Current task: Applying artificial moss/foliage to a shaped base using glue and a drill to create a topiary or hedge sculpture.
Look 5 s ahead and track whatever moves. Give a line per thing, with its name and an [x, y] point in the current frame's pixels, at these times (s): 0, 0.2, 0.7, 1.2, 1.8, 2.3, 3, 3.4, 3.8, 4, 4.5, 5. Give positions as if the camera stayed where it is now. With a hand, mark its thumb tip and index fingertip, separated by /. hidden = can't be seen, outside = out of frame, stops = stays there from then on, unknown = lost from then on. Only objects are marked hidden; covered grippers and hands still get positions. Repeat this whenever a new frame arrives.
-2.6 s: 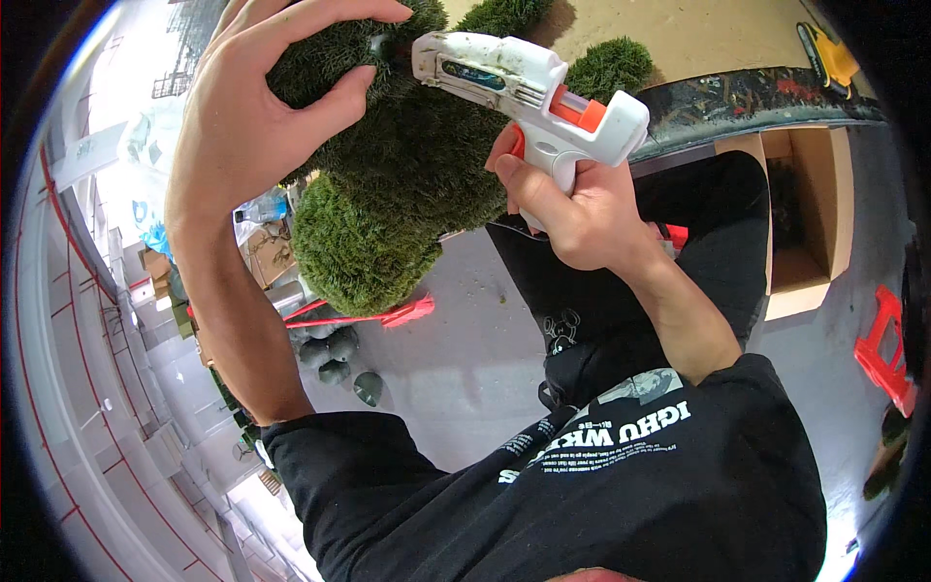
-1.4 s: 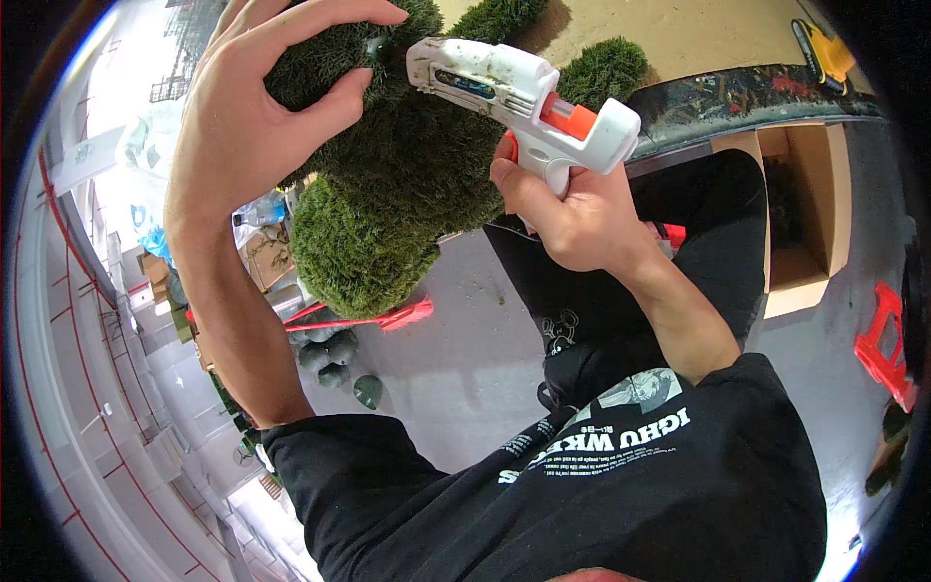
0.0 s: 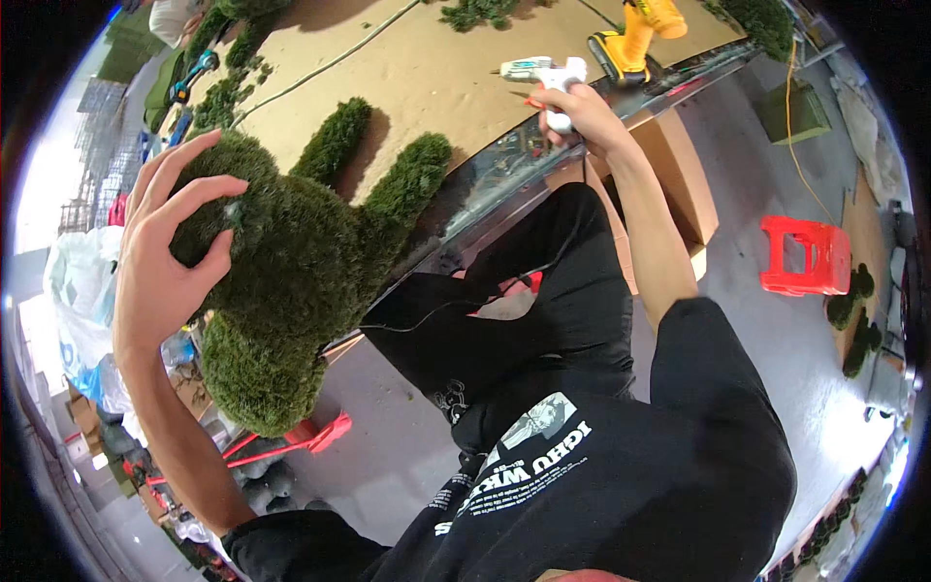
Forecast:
white hot glue gun: [553, 79] [524, 71] [522, 84] stops
green animal-shaped topiary: [288, 262] [295, 263] [292, 263] [299, 257] [290, 268] [286, 281] stops
small green foliage sprig: hidden hidden hidden [513, 13] [393, 133] [256, 203] [250, 198] [239, 206] [241, 202] [240, 203] [233, 211] hidden
left hand: [204, 237]/[224, 189] [201, 243]/[221, 193] [190, 256]/[212, 205] [195, 245]/[217, 196] [206, 227]/[229, 181] [219, 226]/[233, 179] [225, 236]/[234, 185] [224, 244]/[236, 188] [222, 245]/[235, 187] [219, 238]/[233, 184] [213, 233]/[223, 180] [223, 239]/[237, 180]
right hand: [532, 91]/[535, 106] [510, 83]/[532, 105] [486, 23]/[501, 18] [515, 22]/[515, 15] [407, 122]/[395, 101] [260, 210]/[254, 196] [262, 194]/[255, 192] [250, 200]/[248, 199] [253, 199]/[256, 198] [251, 195]/[263, 182] [240, 202]/[257, 185] [258, 187]/[272, 177]

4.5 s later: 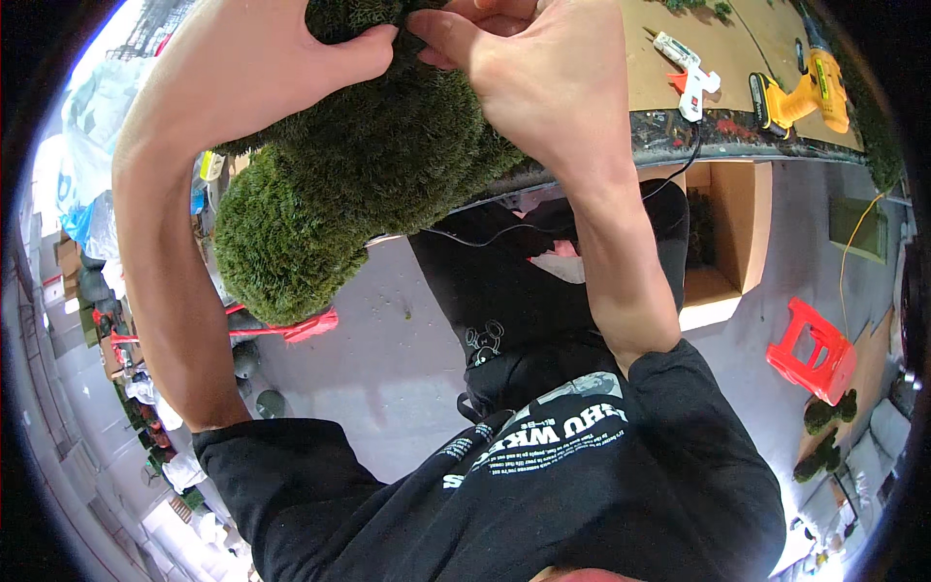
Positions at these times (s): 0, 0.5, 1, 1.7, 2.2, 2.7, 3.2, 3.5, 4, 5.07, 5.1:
green animal-shaped topiary: [374, 150] [374, 149] [366, 142] [361, 150] [360, 151] [366, 132] [381, 120] [381, 120] [381, 120] [358, 145] [360, 142]
left hand: [351, 34]/outside [372, 42]/outside [383, 16]/outside [364, 3]/outside outside [347, 9]/outside [269, 8]/outside [193, 170]/[184, 122] [199, 167]/[175, 128] outside outside
right hand: [418, 12]/[462, 5] [443, 11]/[463, 12] [424, 9]/[442, 29] [422, 16]/[446, 18] [423, 15]/[448, 14] outside [604, 419]/[622, 350] outside/[790, 571] [801, 532]/[816, 512] [437, 37]/[430, 16] [428, 31]/[424, 10]

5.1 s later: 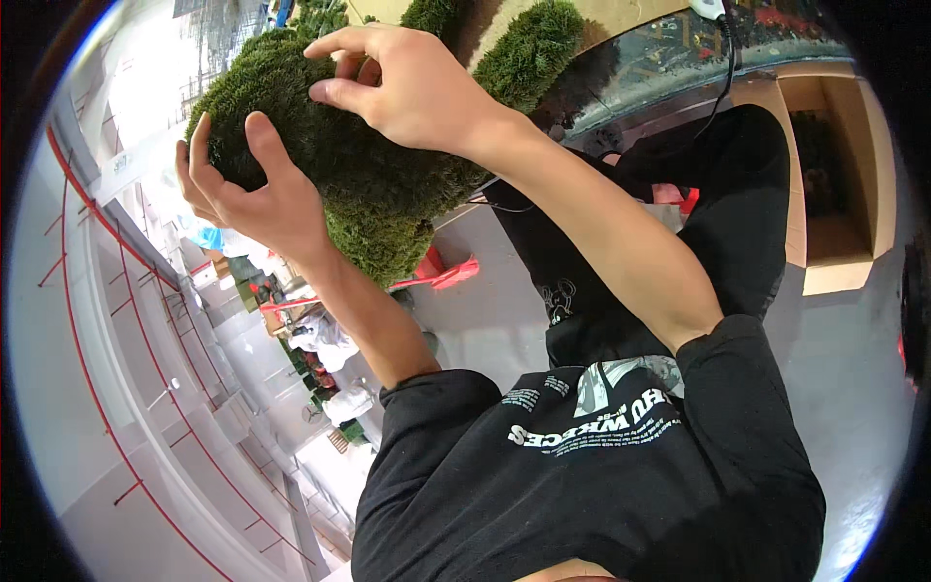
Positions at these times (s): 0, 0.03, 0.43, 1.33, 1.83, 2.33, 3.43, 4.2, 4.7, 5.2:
green animal-shaped topiary: [371, 160] [372, 157] [364, 162] [381, 150] [381, 150] [381, 150] [381, 150] [381, 150] [381, 150] [404, 129]
left hand: [261, 109]/[208, 121] [260, 109]/[208, 120] [259, 113]/[212, 120] [256, 297]/[256, 269] [277, 297]/[281, 268] [295, 318]/[297, 292] [333, 326]/[339, 302] [334, 296]/[336, 284] [342, 276]/[355, 260] [356, 242]/[371, 219]
right hand: [327, 96]/[325, 73] [323, 92]/[321, 67] [337, 89]/[336, 79] [389, 71]/[418, 72] [511, 195]/[528, 193] [487, 168]/[494, 153] [507, 151]/[509, 142] [602, 246]/[608, 232] [554, 157]/[550, 129] outside

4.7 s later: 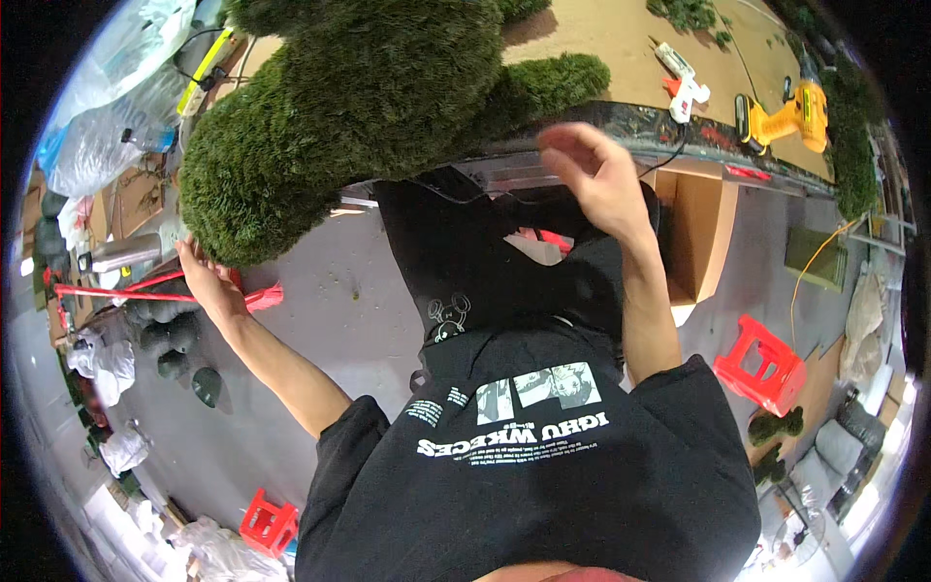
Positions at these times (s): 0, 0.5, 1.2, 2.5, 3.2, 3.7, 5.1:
green animal-shaped topiary: [364, 95] [410, 69] [356, 144] [497, 193] [419, 216] [405, 209] [375, 201]
left hand: [180, 241]/[195, 229] [213, 200]/[239, 178] [265, 351]/[263, 310] unknown
right hand: [545, 161]/[544, 139] [587, 8]/[560, 0] outside [547, 59]/[519, 71] [477, 81]/[472, 94] [493, 117]/[485, 125] [644, 121]/[625, 111]

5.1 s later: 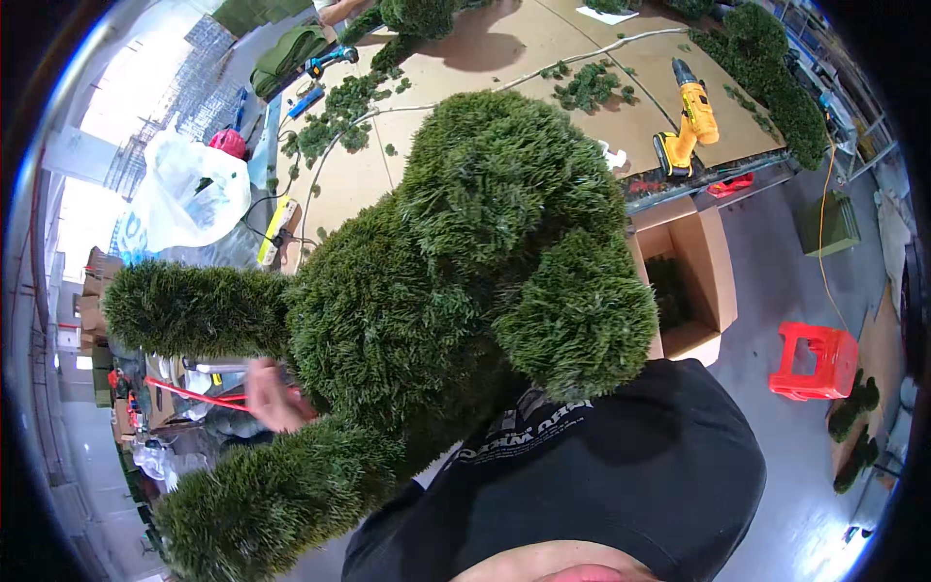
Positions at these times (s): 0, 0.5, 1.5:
green animal-shaped topiary: [407, 313] [400, 298] [396, 295]
right hand: [558, 213]/[548, 211] [561, 207]/[550, 201] [494, 45]/[496, 32]

